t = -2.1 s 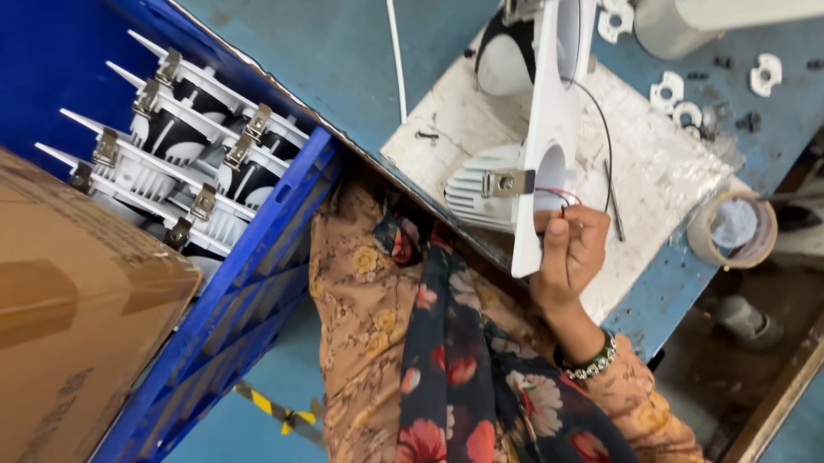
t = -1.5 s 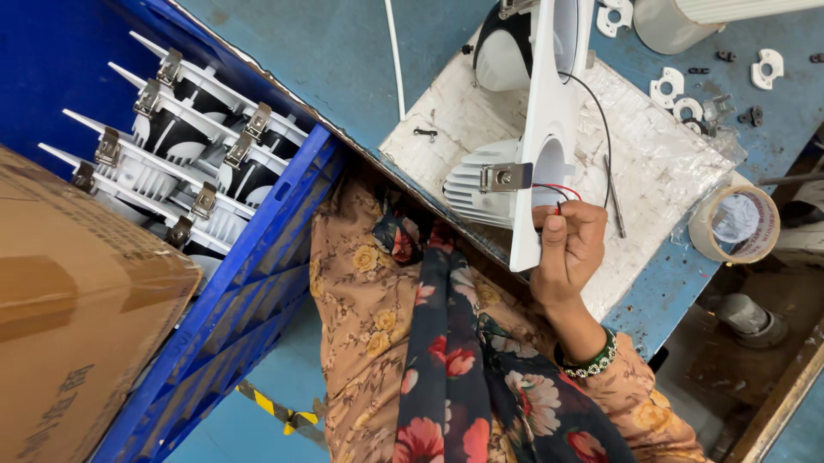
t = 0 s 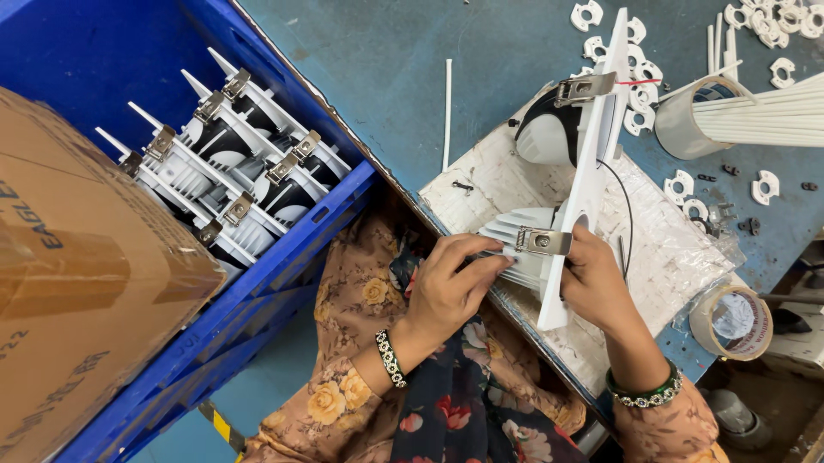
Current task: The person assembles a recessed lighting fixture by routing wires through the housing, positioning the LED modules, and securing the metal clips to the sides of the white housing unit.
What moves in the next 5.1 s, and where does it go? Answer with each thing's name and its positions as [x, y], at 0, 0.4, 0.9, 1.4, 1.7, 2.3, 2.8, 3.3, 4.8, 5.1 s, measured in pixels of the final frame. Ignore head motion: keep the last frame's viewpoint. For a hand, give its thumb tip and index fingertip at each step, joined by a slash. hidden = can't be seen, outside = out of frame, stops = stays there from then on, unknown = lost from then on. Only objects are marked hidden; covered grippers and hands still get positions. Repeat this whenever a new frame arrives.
white double-socket recessed light fixture with wires: [582, 175] [578, 178] [570, 178] [544, 164] [546, 170] [545, 169] [544, 168] [529, 168] [543, 163] [542, 164]
left hand: [498, 270]/[502, 258] [530, 308]/[508, 238] [520, 275]/[500, 205] [455, 228]/[457, 181] [456, 231]/[456, 186] [463, 235]/[459, 186] [472, 236]/[463, 187] [436, 240]/[427, 209] [454, 250]/[431, 210] [452, 250]/[429, 210]
right hand: [546, 264]/[533, 243] [553, 262]/[548, 244] [526, 267]/[521, 259] [509, 239]/[505, 234] [505, 236]/[501, 232] [502, 242]/[498, 233] [492, 244]/[491, 236] [499, 242]/[494, 236] [532, 252]/[522, 246] [517, 239]/[516, 234]

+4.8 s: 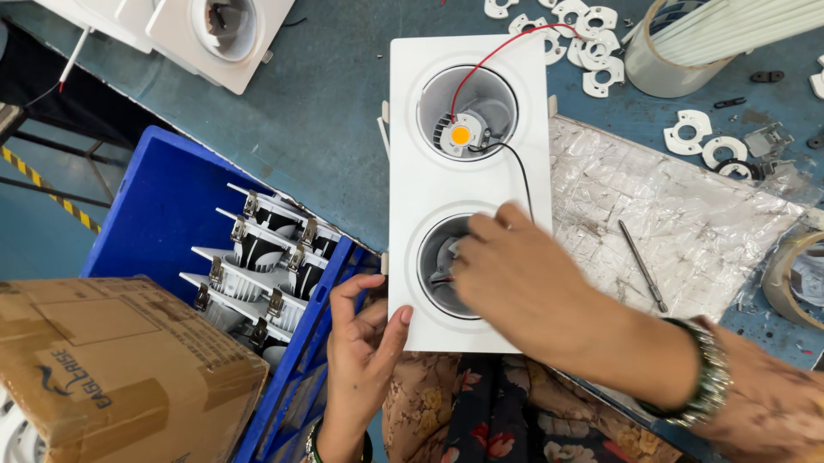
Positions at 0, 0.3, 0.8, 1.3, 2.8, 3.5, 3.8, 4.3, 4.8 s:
white double-socket recessed light fixture with wires: [467, 190] [466, 192] [464, 194] [467, 190] [471, 186] [476, 182] [497, 172] [502, 164] [505, 172]
left hand: [406, 312]/[378, 281] [406, 312]/[378, 281] [398, 320]/[374, 289] [406, 327]/[378, 294] [406, 328]/[394, 304] [416, 314]/[413, 291] [442, 311]/[433, 287] [413, 290]/[419, 278] [472, 288]/[448, 245]
right hand: [484, 289]/[476, 284] [462, 281]/[465, 274] [461, 286]/[452, 283] [468, 287]/[456, 276] [478, 277]/[472, 288] [479, 262]/[473, 271] [492, 261]/[473, 259] [499, 260]/[487, 257] [568, 250]/[574, 216]

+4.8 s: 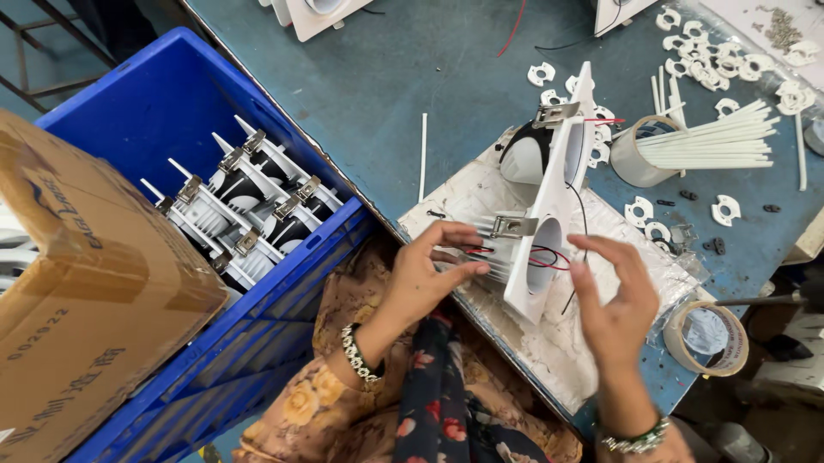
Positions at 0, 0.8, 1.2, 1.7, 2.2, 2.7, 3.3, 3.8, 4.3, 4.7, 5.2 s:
left hand: [485, 268]/[475, 231] [452, 262]/[431, 253] [385, 258]/[363, 256] [471, 256]/[470, 243] [479, 253]/[472, 253] [468, 267]/[478, 255] [446, 264]/[481, 255] [454, 257]/[469, 247] [450, 247]/[442, 243] [414, 261]/[410, 257] [426, 264]/[426, 257]
right hand: [573, 260]/[579, 241] [514, 302]/[520, 276] [517, 305]/[521, 275] [519, 306]/[523, 277] [515, 302]/[522, 278] [514, 303]/[523, 275] [518, 302]/[523, 278] [515, 307]/[519, 277] [520, 308]/[521, 278] [520, 308]/[521, 277] [485, 345]/[495, 333]

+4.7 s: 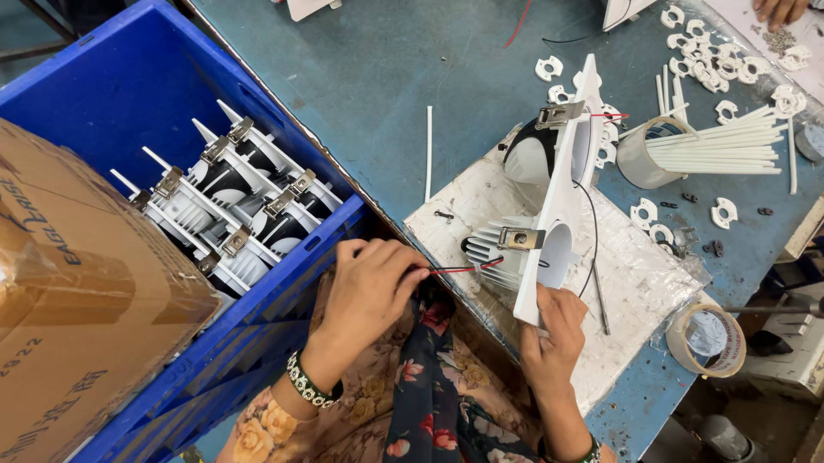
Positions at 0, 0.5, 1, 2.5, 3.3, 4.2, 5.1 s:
left hand: [428, 272]/[422, 267] [443, 275]/[442, 268] [443, 320]/[437, 307] [504, 258]/[490, 253] [487, 262]/[489, 254] [490, 281]/[490, 274] [477, 282]/[489, 271]
right hand: [528, 316]/[532, 285] [497, 357]/[507, 344] [459, 289]/[438, 279] [368, 424]/[359, 425] [513, 314]/[529, 291] [527, 320]/[547, 299] [522, 317]/[541, 296]

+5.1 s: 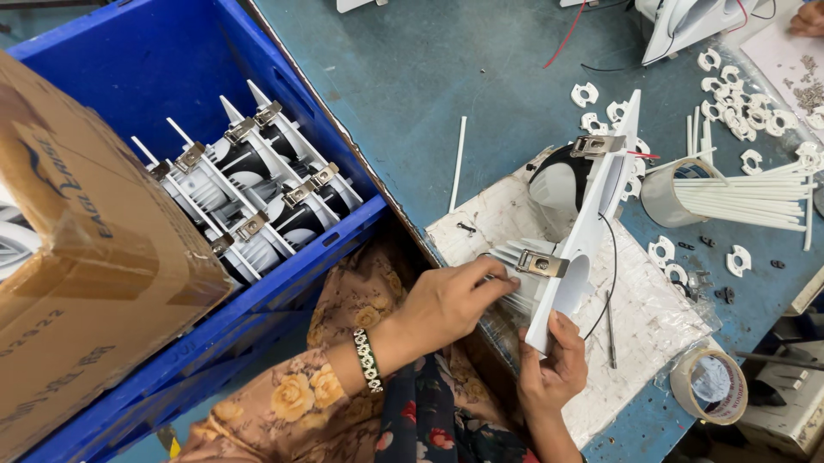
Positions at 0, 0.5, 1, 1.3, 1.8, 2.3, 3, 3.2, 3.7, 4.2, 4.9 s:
white double-socket recessed light fixture with wires: [581, 223] [578, 223] [576, 225] [583, 224] [580, 225] [583, 222] [578, 222] [578, 221] [574, 222] [597, 229] [650, 235]
left hand: [493, 296]/[507, 286] [507, 292]/[502, 281] [511, 287]/[501, 277] [499, 290]/[496, 267] [505, 297]/[507, 286] [500, 293]/[509, 276] [501, 286]/[498, 275] [507, 284]/[503, 276] [503, 287]/[498, 279] [499, 304]/[495, 292] [367, 301]/[384, 284]

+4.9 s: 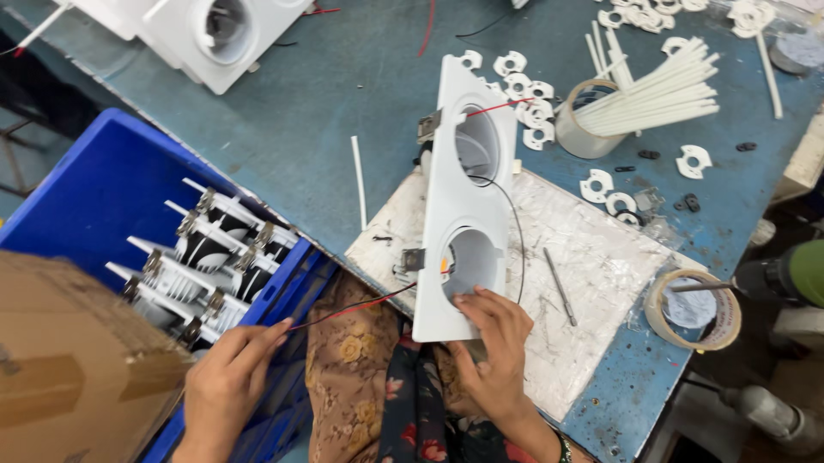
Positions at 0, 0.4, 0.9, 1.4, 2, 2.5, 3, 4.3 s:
white double-socket recessed light fixture with wires: [466, 199] [440, 229] [440, 229] [440, 229] [453, 204] [449, 222] stops
left hand: [282, 343]/[289, 324] [294, 365]/[298, 337] [346, 349]/[348, 328] [372, 288]/[372, 269] [450, 171]/[424, 189] [414, 225]/[438, 229] [420, 240]/[445, 260] [430, 260]/[441, 253]
right hand: [452, 340]/[457, 305] [491, 360]/[509, 334] outside outside [595, 447]/[587, 426] [569, 350]/[576, 331] [536, 214]/[537, 195] [533, 349]/[504, 279]

